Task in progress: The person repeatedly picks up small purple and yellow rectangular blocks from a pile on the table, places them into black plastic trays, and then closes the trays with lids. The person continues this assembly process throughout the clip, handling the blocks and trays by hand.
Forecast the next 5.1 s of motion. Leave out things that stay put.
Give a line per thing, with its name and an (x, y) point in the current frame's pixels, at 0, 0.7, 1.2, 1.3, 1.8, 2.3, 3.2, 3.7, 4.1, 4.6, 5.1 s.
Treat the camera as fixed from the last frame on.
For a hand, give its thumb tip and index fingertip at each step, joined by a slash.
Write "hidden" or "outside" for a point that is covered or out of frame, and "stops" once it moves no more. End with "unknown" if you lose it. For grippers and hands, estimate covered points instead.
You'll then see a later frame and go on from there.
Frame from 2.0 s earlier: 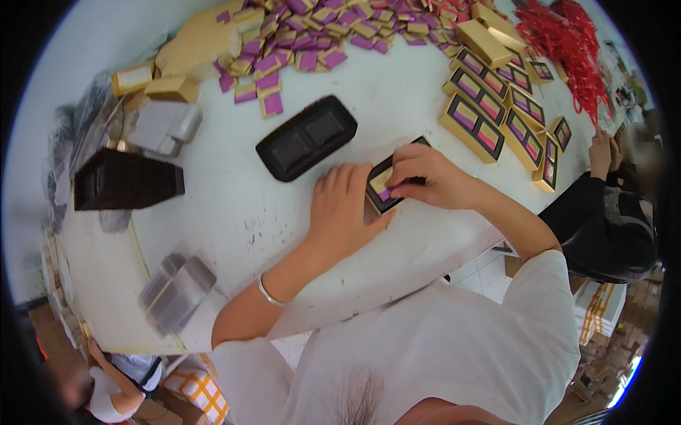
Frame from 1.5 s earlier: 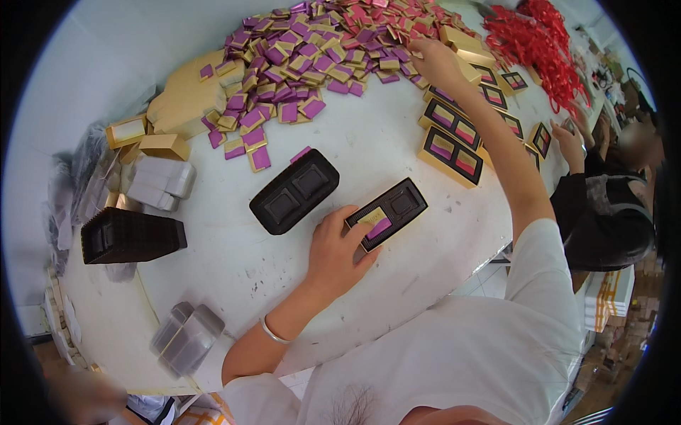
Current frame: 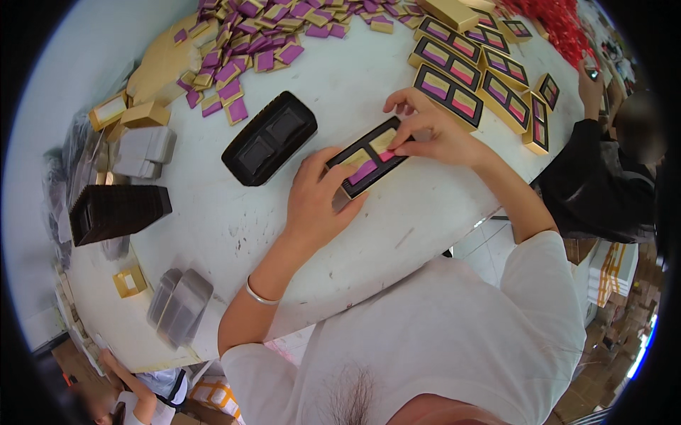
gold box with black tray: (369, 157) (486, 137) (461, 98) (457, 102) stops
purple and gold block: (359, 166) (485, 132) (451, 92) (449, 94) stops
pink and gold block: (385, 146) (506, 144) (478, 101) stops
gold cardboard box: (130, 282) (130, 282) (133, 269) (116, 275) (334, 225) (317, 252) (320, 236) (325, 230) (324, 226) (325, 209) (322, 202)
black plastic tray: hidden hidden hidden hidden (268, 134) (334, 191) (346, 221) (323, 227) (323, 224) (325, 207) (321, 200)
left hand: (361, 195)/(352, 169) (309, 270)/(292, 256) (136, 287)/(131, 282) (127, 292)/(121, 289) (337, 256)/(333, 250) outside (310, 256)/(279, 207) (316, 257)/(301, 202) (316, 252)/(307, 198) (318, 244)/(307, 199) (317, 235)/(287, 192)
right hand: (400, 152)/(396, 149) (499, 155)/(508, 137) (482, 102)/(491, 84) (471, 105)/(473, 83) (310, 130)/(314, 126) (376, 186)/(371, 185) (383, 234)/(353, 207) (380, 218)/(353, 212) (369, 237)/(363, 224) (345, 135)/(344, 124) (310, 39)/(301, 30)

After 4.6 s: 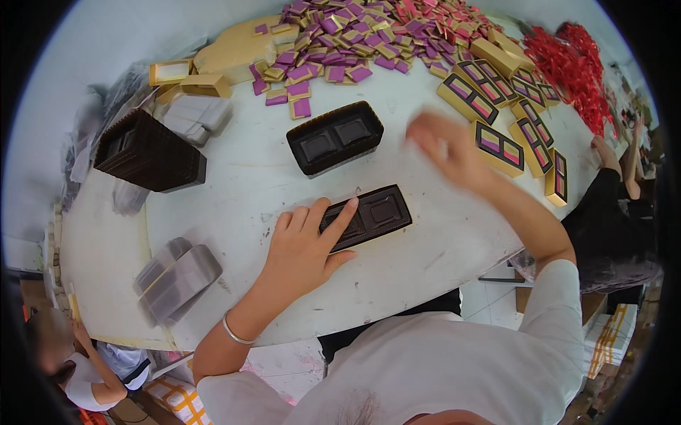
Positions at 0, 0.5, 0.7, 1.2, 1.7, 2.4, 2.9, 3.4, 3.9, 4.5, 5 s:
gold cardboard box: (366, 219) (364, 212) (366, 211) (365, 206) (362, 211) (366, 212) (367, 217) (370, 210) (375, 215) (378, 209) (373, 212)
black plastic tray: (366, 217) (364, 210) (366, 209) (364, 204) (360, 210) (364, 212) (365, 216) (371, 207) (377, 211) (378, 206) (374, 211)
purple and gold block: (385, 63) (377, 64) (394, 132) (376, 183) (355, 226) (365, 206) (349, 219) (356, 218) stops
pink and gold block: hidden hidden hidden hidden hidden hidden hidden hidden hidden (430, 171) (388, 205)
left hand: (348, 254)/(353, 202) (349, 246)/(335, 192) (352, 249)/(337, 192) (355, 255)/(333, 209) (354, 246)/(327, 199) (347, 235)/(331, 196) (357, 247)/(344, 199) (349, 247)/(337, 202) (347, 246)/(343, 208) (347, 244)/(344, 204) (350, 241)/(345, 204)
right hand: (403, 150)/(403, 142) (384, 65)/(377, 57) (401, 126)/(381, 119) (382, 214)/(376, 200) (367, 224)/(361, 214) (370, 216)/(365, 202) (364, 223)/(358, 217) (436, 50)/(437, 45) (450, 37)/(452, 31) (452, 177)/(446, 177) (406, 217)/(394, 200)

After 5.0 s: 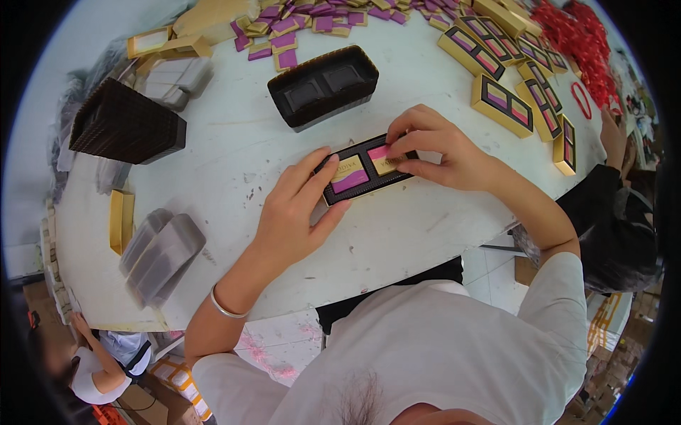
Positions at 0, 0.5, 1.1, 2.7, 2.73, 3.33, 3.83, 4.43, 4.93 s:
gold cardboard box: (368, 169) (369, 170) (365, 172) (490, 116) (491, 109) (494, 103) stops
black plastic tray: (368, 167) (369, 168) (365, 170) (494, 113) (496, 106) (496, 100) stops
purple and gold block: (348, 174) (348, 174) (348, 174) (482, 108) (483, 101) (482, 95) stops
pink and gold block: (385, 159) (388, 157) (388, 168) (508, 120) (509, 113) (509, 107) stops
gold cardboard box: (121, 221) (121, 221) (121, 221) (121, 221) (121, 221) (95, 218) (363, 196) (379, 187) (368, 193)
black plastic tray: hidden hidden hidden hidden hidden (318, 84) (377, 85) (383, 183) (368, 190)
left hand: (342, 202)/(336, 160) (340, 206)/(336, 162) (339, 204)/(337, 160) (424, 154)/(419, 127) (377, 146)/(373, 122) (116, 236)/(100, 223) (352, 237)/(333, 164) (353, 223)/(348, 159) (347, 224)/(356, 159)
right hand: (405, 175)/(391, 156) (412, 156)/(404, 143) (380, 201)/(398, 174) (507, 130)/(503, 103) (508, 127)/(504, 100) (359, 94)/(354, 88) (418, 73)/(415, 84) (431, 193)/(411, 144) (434, 194)/(412, 182)

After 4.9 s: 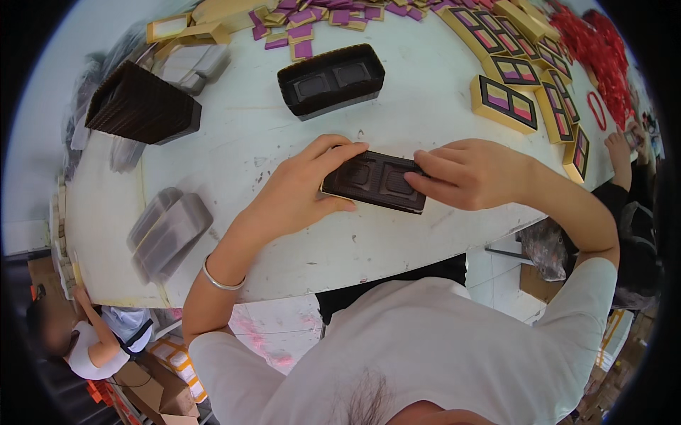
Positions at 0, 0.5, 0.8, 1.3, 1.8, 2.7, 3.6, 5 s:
gold cardboard box: (375, 184) (369, 173) (379, 173) (382, 175) (386, 170) (380, 182) (385, 178) (389, 171)
black plastic tray: (375, 181) (370, 169) (379, 170) (382, 172) (386, 168) (380, 179) (385, 174) (389, 168)
purple and gold block: hidden hidden hidden (367, 14) (432, 110) (360, 182) (366, 173) (366, 173)
pink and gold block: hidden hidden hidden hidden hidden hidden outside (408, 158)
left hand: (351, 212)/(364, 149) (350, 208)/(356, 144) (356, 207)/(353, 145) (364, 208)/(350, 144) (364, 216)/(349, 143) (359, 209)/(354, 165) (357, 210)/(352, 171) (360, 205)/(359, 166)
right hand: (440, 189)/(419, 176) (417, 210)/(413, 188) (411, 96)/(405, 81) (380, 35)/(378, 32) (441, 111)/(424, 87) (372, 186)/(369, 183) (455, 3)/outside (430, 174)/(421, 164)

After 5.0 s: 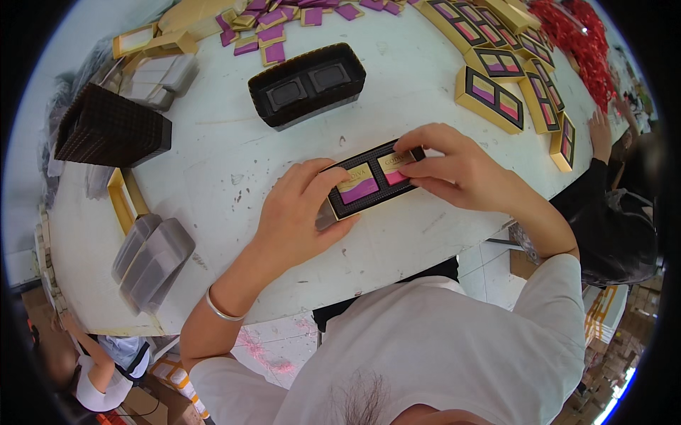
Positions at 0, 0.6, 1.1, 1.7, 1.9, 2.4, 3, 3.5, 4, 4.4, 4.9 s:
gold cardboard box: (376, 178) (425, 174) (476, 108) (483, 113) stops
black plastic tray: (376, 176) (428, 173) (480, 104) (488, 110) stops
purple and gold block: (356, 184) (409, 177) (471, 100) hidden hidden hidden (475, 102) stops
pink and gold block: (397, 167) (447, 173) (497, 119) (500, 119) stops
gold cardboard box: (128, 199) (128, 199) (117, 194) (348, 203) (348, 200) (351, 183) (360, 196) (362, 198) (370, 207) (363, 202) (359, 208)
black plastic tray: hidden hidden hidden (307, 87) (339, 102) (338, 77) (387, 193) (408, 202) (370, 204) (363, 199) (359, 205)
short stack of black trays: (306, 85) (306, 85) (306, 85) (308, 95) (339, 107) (340, 91) (369, 95) stops
left hand: (347, 215)/(344, 176) (361, 229)/(350, 183) (129, 208)/(108, 208) (324, 238)/(323, 178) (327, 235)/(304, 168) (329, 220)/(306, 162) (346, 230)/(331, 165) (346, 231)/(335, 157) (346, 235)/(348, 172) (337, 236)/(345, 169) (333, 239)/(337, 172)
right hand: (418, 178)/(410, 170) (447, 194)/(447, 163) (483, 117)/(490, 93) (349, 92)/(351, 85) (384, 78)/(390, 73) (377, 64)/(376, 60) (401, 153)/(404, 162) (445, 225)/(412, 191) (412, 240)/(380, 192) (425, 209)/(409, 198) (432, 204)/(409, 199)

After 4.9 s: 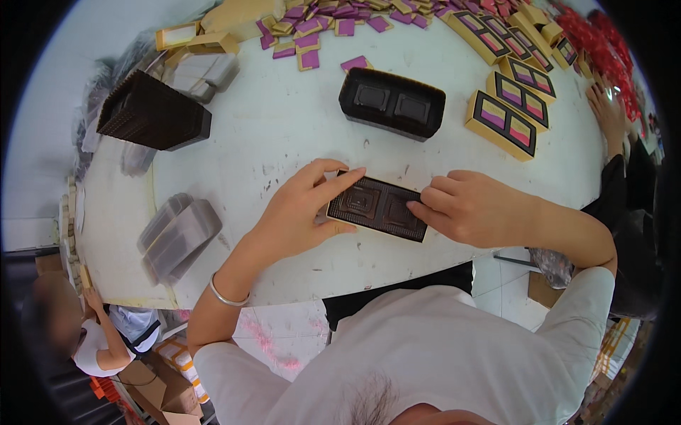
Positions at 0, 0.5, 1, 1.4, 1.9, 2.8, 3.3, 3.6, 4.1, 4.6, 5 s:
gold cardboard box: (378, 207) (408, 184) (409, 181) (407, 182) (403, 187) (406, 185) (403, 185) (405, 181) (397, 182) (405, 182) (426, 204)
black plastic tray: (378, 205) (408, 182) (410, 179) (407, 180) (404, 185) (406, 185) (402, 185) (405, 180) (398, 180) (406, 180) (424, 202)
purple and gold block: (355, 65) (355, 66) (361, 60) (449, 68) (384, 190) (386, 181) (386, 181) (386, 181) (385, 194) (389, 191) (408, 206)
pink and gold block: hidden hidden hidden hidden hidden hidden outside (457, 128) (436, 167) (422, 169) (445, 198)
left hand: (351, 235)/(360, 172) (387, 216)/(379, 163) (390, 214)/(381, 159) (390, 219)/(376, 159) (389, 215)/(377, 152) (385, 217)/(374, 163) (387, 215)/(373, 162) (386, 213)/(375, 160) (393, 224)/(384, 159) (392, 220)/(379, 163) (407, 236)/(409, 172)
right hand: (447, 210)/(425, 203) (345, 75)/(367, 57) (357, 69)/(354, 56) (471, 37)/(409, 35) (385, 189)/(390, 177) (494, 12)/(496, 5) outside (464, 119)/(448, 95) (443, 196)/(439, 173) (429, 176)/(430, 168) (436, 222)/(443, 181)

